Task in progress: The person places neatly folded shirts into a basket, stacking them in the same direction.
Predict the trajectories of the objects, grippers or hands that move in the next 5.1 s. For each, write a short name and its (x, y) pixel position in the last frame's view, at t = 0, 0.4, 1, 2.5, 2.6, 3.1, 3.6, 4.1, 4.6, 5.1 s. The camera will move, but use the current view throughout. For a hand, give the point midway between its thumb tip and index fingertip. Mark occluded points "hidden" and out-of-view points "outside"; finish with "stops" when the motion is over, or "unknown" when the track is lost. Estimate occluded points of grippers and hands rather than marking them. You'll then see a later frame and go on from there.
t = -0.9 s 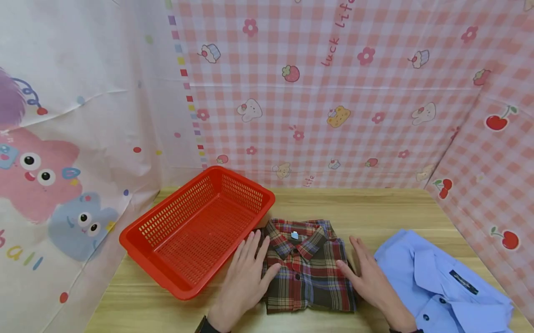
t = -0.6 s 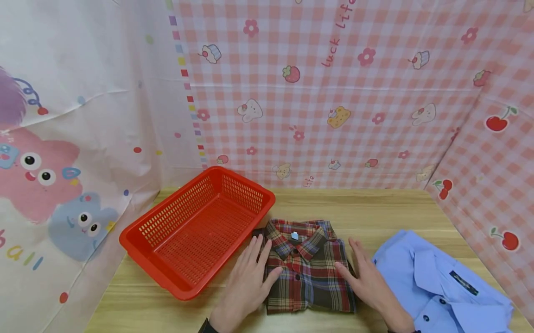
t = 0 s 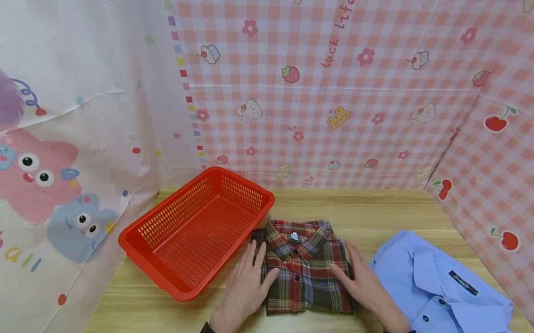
left hand: (269, 251) (264, 250) (258, 249) (257, 246) (256, 246) (257, 247) (261, 247) (264, 245) (272, 247) (276, 247)

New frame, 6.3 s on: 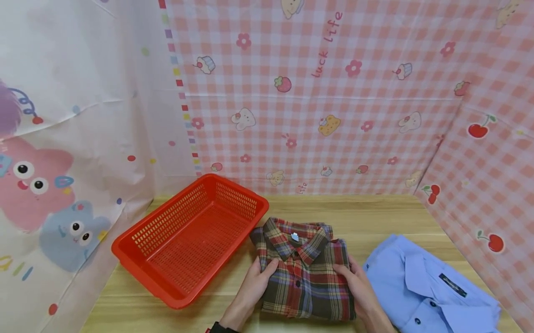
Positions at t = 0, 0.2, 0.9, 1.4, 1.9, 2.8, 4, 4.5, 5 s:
folded red and dark plaid shirt: (304, 271) (304, 270) (306, 269) (309, 268) (313, 268) (304, 263) (280, 254) (274, 252) (267, 251)
left hand: (274, 248) (273, 248) (275, 244) (278, 243) (282, 243) (273, 241) (248, 236) (242, 235) (236, 237)
right hand: (329, 252) (329, 251) (333, 249) (336, 250) (340, 250) (332, 245) (306, 232) (301, 230) (294, 229)

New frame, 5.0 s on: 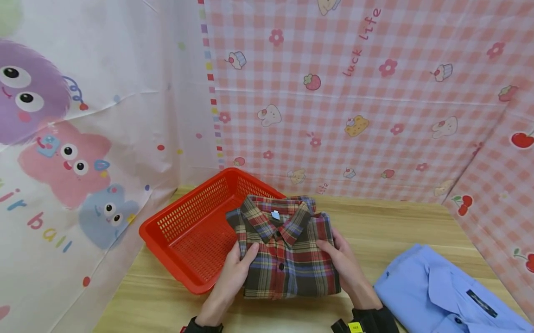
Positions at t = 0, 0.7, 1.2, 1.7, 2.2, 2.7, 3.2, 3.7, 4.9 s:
folded red and dark plaid shirt: (286, 249) (274, 246) (269, 244) (263, 242) (258, 238) (253, 235) (248, 232) (243, 231) (231, 226)
left hand: (256, 232) (245, 229) (240, 229) (233, 227) (228, 225) (225, 224) (220, 222) (217, 222) (209, 224)
right hand: (314, 229) (303, 223) (298, 219) (291, 216) (285, 212) (281, 208) (275, 203) (269, 198) (253, 191)

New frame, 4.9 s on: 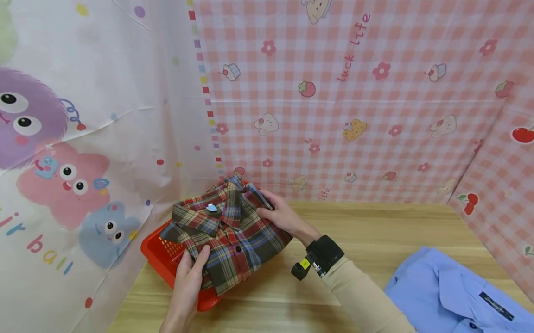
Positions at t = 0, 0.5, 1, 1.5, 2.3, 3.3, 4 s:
folded red and dark plaid shirt: (231, 237) (224, 231) (219, 228) (215, 226) (211, 231) (213, 245) (214, 245)
left hand: (209, 235) (204, 234) (200, 232) (199, 231) (196, 231) (185, 238) (185, 236)
right hand: (252, 200) (247, 195) (240, 194) (238, 193) (232, 199) (235, 209) (240, 213)

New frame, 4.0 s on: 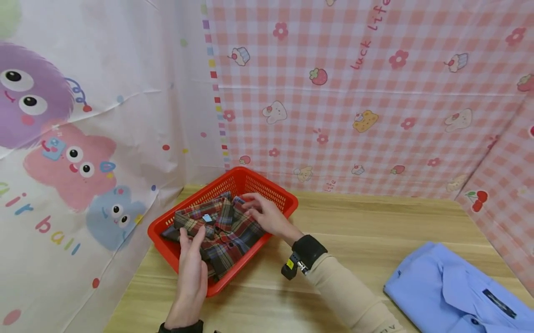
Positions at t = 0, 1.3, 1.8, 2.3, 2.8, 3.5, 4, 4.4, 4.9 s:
left hand: (191, 224) (225, 222) (231, 222) (238, 223) (244, 227) (259, 234) (269, 240) (274, 242) (285, 246)
right hand: (245, 203) (261, 220) (273, 226) (284, 229) (301, 236) (319, 249) (329, 252) (333, 255) (350, 255)

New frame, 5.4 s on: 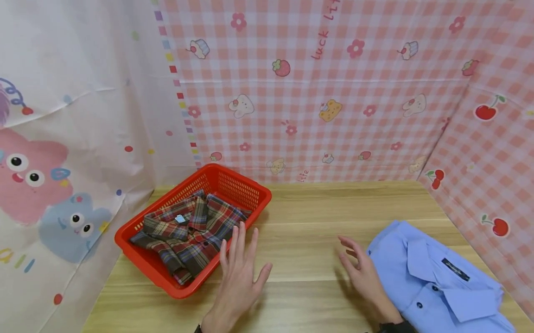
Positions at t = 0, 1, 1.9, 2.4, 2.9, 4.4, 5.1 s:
folded light blue shirt: (431, 277) (431, 277) (431, 277) (431, 277) (431, 277) (423, 278) (409, 275)
left hand: (263, 244) (267, 249) (267, 250) (270, 251) (271, 251) (286, 262) (290, 264)
right hand: (334, 241) (368, 240) (388, 238) (406, 238) (421, 248) (399, 256) (383, 254)

